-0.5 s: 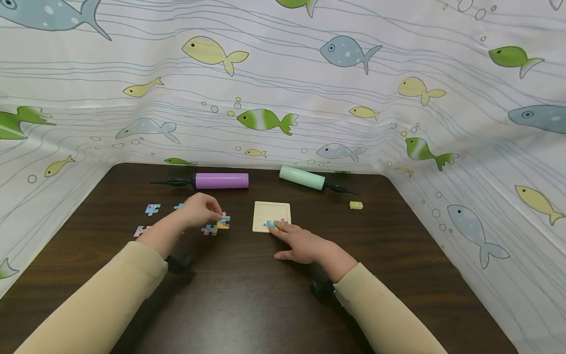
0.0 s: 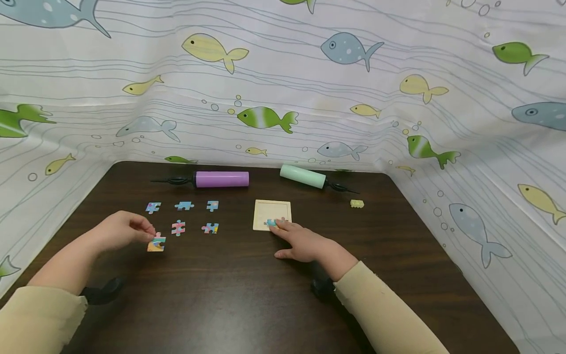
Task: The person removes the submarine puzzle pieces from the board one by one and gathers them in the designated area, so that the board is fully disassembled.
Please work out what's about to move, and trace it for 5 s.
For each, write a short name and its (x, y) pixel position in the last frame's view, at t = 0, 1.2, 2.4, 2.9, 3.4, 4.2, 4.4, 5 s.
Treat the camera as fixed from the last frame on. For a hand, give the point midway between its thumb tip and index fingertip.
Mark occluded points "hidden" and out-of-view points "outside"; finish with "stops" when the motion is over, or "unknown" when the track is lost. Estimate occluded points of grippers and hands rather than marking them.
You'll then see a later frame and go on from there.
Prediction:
orange and blue corner puzzle piece: (157, 244) (132, 258) stops
turquoise edge puzzle piece: (271, 223) (271, 223) (271, 223) (271, 223) (273, 223) (274, 222) (274, 222) (240, 221)
left hand: (146, 240) (158, 229) (264, 224) (263, 224) (263, 225) (262, 223) (262, 220) (230, 217)

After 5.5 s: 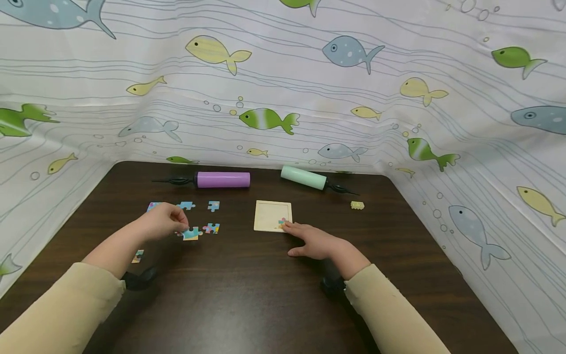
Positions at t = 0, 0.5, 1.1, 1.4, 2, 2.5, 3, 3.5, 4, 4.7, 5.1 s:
turquoise edge puzzle piece: (191, 234) (171, 255) stops
yellow and blue corner puzzle piece: (284, 222) (284, 222) (284, 222) (284, 222) (284, 222) (284, 222) (285, 224) (286, 225) (285, 224) (248, 224) (214, 242)
left hand: (181, 231) (160, 250) (177, 239) (213, 225) (270, 224) (275, 226) (275, 227) (276, 226) (275, 220) (240, 220) (205, 239)

